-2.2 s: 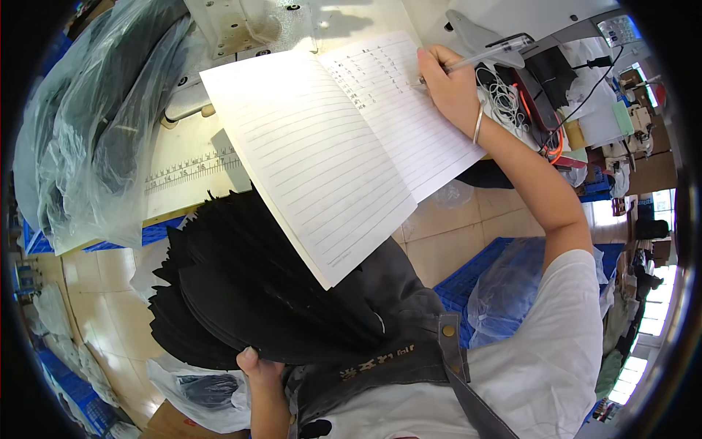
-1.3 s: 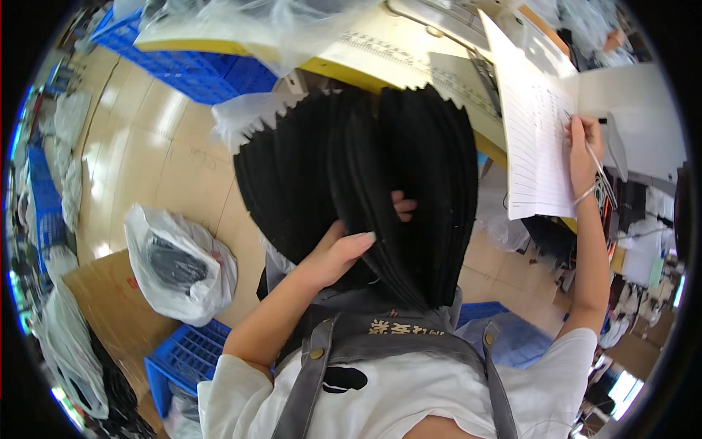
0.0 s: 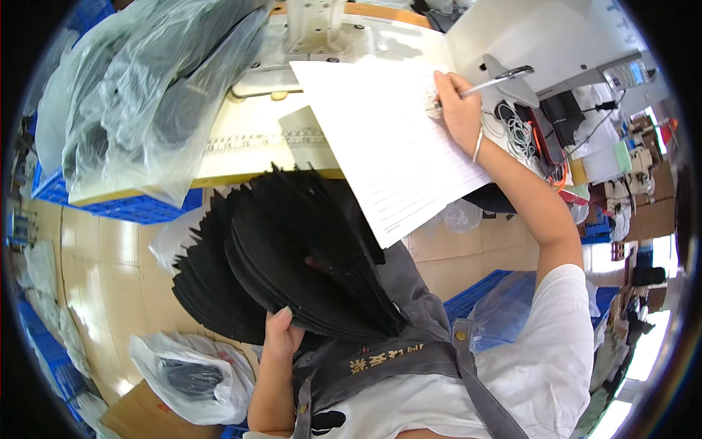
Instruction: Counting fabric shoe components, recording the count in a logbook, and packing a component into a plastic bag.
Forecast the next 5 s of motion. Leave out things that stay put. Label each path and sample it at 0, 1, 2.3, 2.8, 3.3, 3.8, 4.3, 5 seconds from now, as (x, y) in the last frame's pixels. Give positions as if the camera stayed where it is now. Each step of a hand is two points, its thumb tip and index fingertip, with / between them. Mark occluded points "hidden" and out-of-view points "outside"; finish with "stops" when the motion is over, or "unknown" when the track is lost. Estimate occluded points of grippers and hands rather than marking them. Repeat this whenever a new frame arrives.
ballpoint pen: (486, 85) (458, 83) (464, 88) stops
stack of black fabric shoe uppers: (285, 261) (288, 263) (289, 254) (277, 257) (253, 313) (249, 284) (259, 271) (271, 255)
left hand: (283, 311)/(302, 272) (261, 324)/(282, 286) (297, 303)/(298, 274) (259, 275)/(265, 254) (205, 311)/(234, 273) (215, 284)/(229, 261) (219, 290)/(242, 266) (248, 253)/(279, 222)
right hand: (437, 76)/(442, 100) (430, 85)/(441, 106) (396, 300)/(395, 252) (316, 311)/(334, 225) (294, 370)/(248, 357) (291, 353)/(257, 311) (342, 301)/(313, 242) (310, 305)/(313, 232)

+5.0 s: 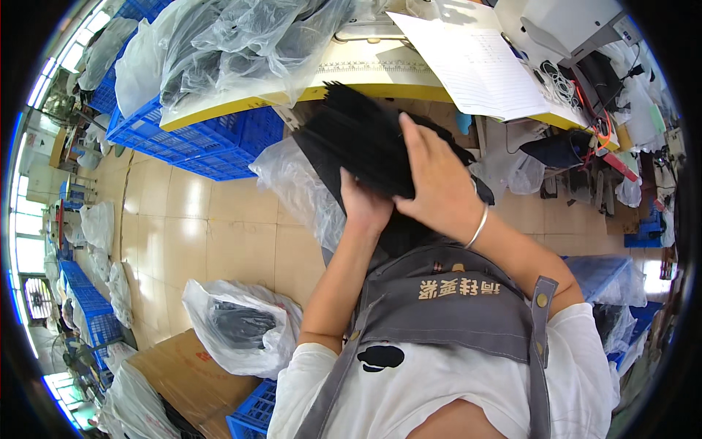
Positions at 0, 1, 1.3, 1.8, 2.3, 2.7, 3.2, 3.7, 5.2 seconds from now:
stack of black fabric shoe uppers: (367, 154) (378, 173) (525, 102) (433, 175) (359, 214) (355, 218) (373, 211) (365, 228) (343, 243)
clear plastic bag: (298, 187) (316, 184) (322, 183) (297, 223) (230, 171) (241, 159) (307, 122) (309, 144) (212, 207)
left hand: (345, 156)/(373, 137) (344, 192)/(324, 163) (359, 204)/(335, 176) (315, 143)/(308, 118) (285, 120)/(269, 128) (314, 149)/(327, 122) (283, 176)/(263, 142) (253, 172)/(246, 165) (249, 150)/(240, 143)
right hand: (397, 202)/(409, 120) (457, 215)/(452, 131) (601, 199)/(591, 136) (470, 154)/(441, 120) (393, 211)/(366, 143) (384, 213)/(365, 127) (404, 194)/(386, 144) (429, 234)/(404, 187) (428, 241)/(375, 237)

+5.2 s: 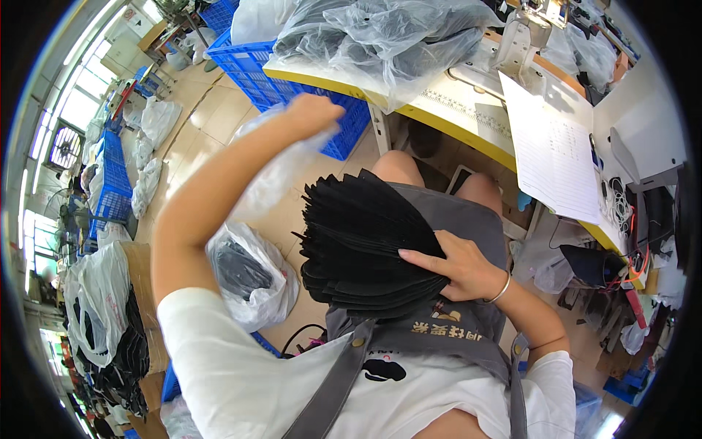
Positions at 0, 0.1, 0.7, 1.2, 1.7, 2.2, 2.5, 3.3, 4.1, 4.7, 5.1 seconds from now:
stack of black fabric shoe uppers: (371, 247) (370, 243) (389, 218) (391, 215) (373, 223) (387, 218) (391, 213) (396, 223) stops
clear plastic bag: (276, 159) (294, 163) (328, 125) (350, 137) (374, 143) (396, 127) (381, 115) (358, 140) (363, 137) (364, 147) (377, 143)
left hand: (331, 128)/(327, 119) (368, 145)/(361, 134) (395, 107)/(394, 103) (372, 103)/(375, 106) (399, 125)/(364, 129) (388, 129)/(380, 122) (377, 124)/(373, 125) (384, 141)/(381, 142) (323, 151)/(325, 157) (325, 182)/(324, 179) (334, 180)/(348, 176)
right hand: (441, 281)/(401, 253) (439, 280)/(401, 250) (424, 229)/(419, 165) (431, 229)/(434, 153) (424, 258)/(403, 199) (425, 230)/(426, 156) (420, 221)/(426, 150) (393, 159)/(394, 139) (407, 132)/(412, 135) (416, 145)/(418, 141) (425, 141)/(429, 140)

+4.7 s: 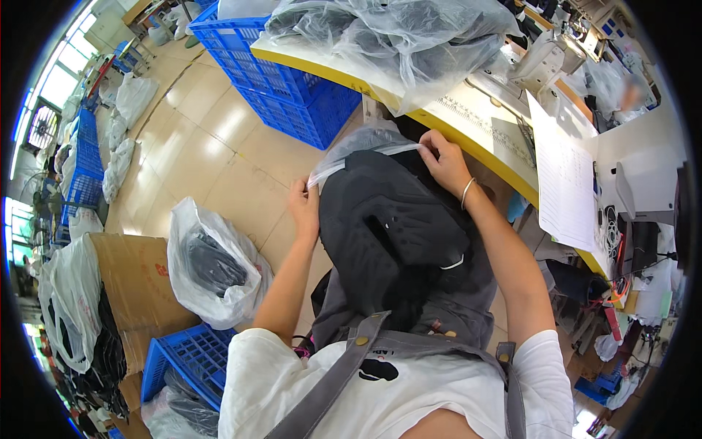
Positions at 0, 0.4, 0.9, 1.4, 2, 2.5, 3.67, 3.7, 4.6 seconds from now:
stack of black fabric shoe uppers: (389, 230) (392, 228) (414, 235) (404, 230) stops
clear plastic bag: (362, 146) (375, 142) (388, 130) (384, 133) (385, 148) (379, 153) (369, 141) (369, 143) (378, 136)
left hand: (315, 180)/(314, 176) (324, 178)/(339, 174) (338, 156)/(350, 155) (345, 182)/(343, 160) (334, 175)/(334, 189) (327, 190)/(330, 189) (345, 193)/(367, 192) (342, 197)/(363, 194) (323, 172)/(336, 169)
right hand: (420, 151)/(423, 146) (427, 145)/(430, 144) (444, 165)/(436, 168) (441, 155)/(442, 152) (446, 166)/(453, 162) (439, 154)/(439, 147) (447, 169)/(445, 167) (446, 171)/(444, 169) (441, 172)/(437, 172)

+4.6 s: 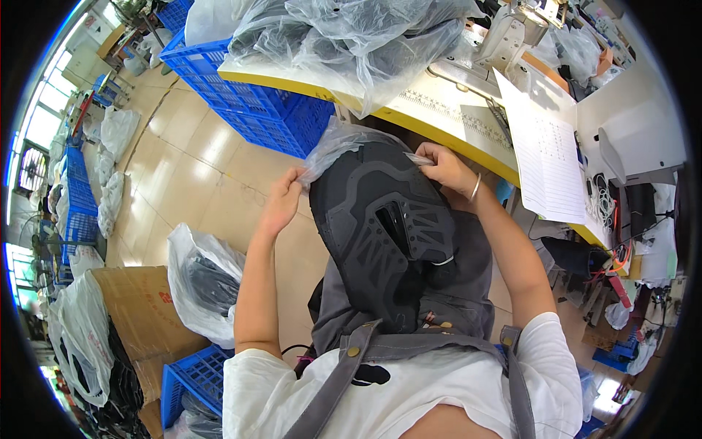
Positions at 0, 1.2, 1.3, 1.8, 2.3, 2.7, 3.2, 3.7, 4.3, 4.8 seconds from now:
stack of black fabric shoe uppers: (384, 227) (384, 227) (384, 227) (384, 227) (395, 226) (389, 225) (369, 238) (390, 241) (247, 253) (255, 427)
clear plastic bag: (349, 140) (349, 147) (352, 154) (360, 163) (363, 165) (366, 172) (356, 185) (386, 215) (278, 242) (269, 304)
left hand: (300, 183)/(312, 179) (325, 189)/(309, 201) (314, 199)/(305, 208) (317, 230)/(310, 226) (336, 220)/(342, 201) (367, 220)/(370, 215) (304, 234)/(292, 213) (332, 313)/(328, 291) (155, 233)/(178, 239) (85, 275)/(101, 229)
right hand: (417, 167)/(414, 167) (408, 146)/(422, 156) (416, 153)/(429, 157) (432, 182)/(430, 175) (447, 195)/(437, 186) (432, 218)/(427, 200) (440, 233)/(424, 212) (454, 296)/(445, 279) (474, 141)/(444, 157) (651, 227)/(623, 204)

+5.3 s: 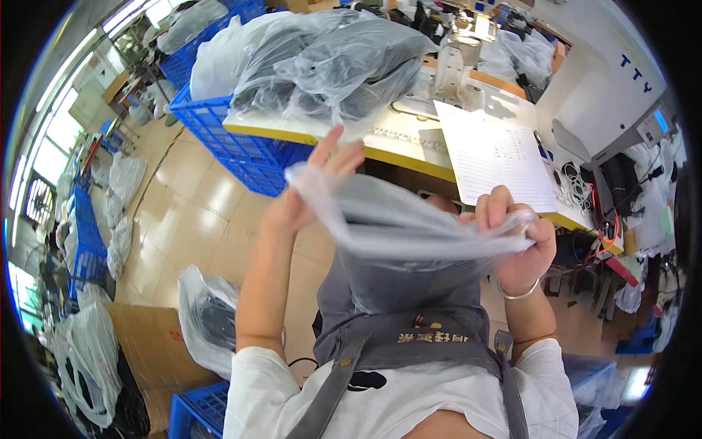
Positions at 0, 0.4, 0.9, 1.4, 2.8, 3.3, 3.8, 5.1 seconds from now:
stack of black fabric shoe uppers: (406, 252) (412, 259) (434, 246) (437, 246) (472, 280) (434, 278) (408, 275) (411, 270)
clear plastic bag: (406, 236) (417, 250) (432, 232) (439, 229) (470, 274) (437, 277) (407, 265) (409, 255)
left hand: (302, 194)/(340, 127) (351, 302)/(382, 200) (324, 109)/(401, 143) (374, 169)/(385, 149) (443, 256)/(425, 261) (451, 295)/(465, 287) (412, 246)/(438, 180) (381, 236)/(396, 213)
right hand: (544, 227)/(505, 231) (538, 199)/(512, 214) (574, 295)/(542, 303) (562, 239)/(541, 237) (514, 253)/(533, 207) (460, 297)/(422, 268) (417, 275)/(423, 217) (417, 252)/(418, 195)

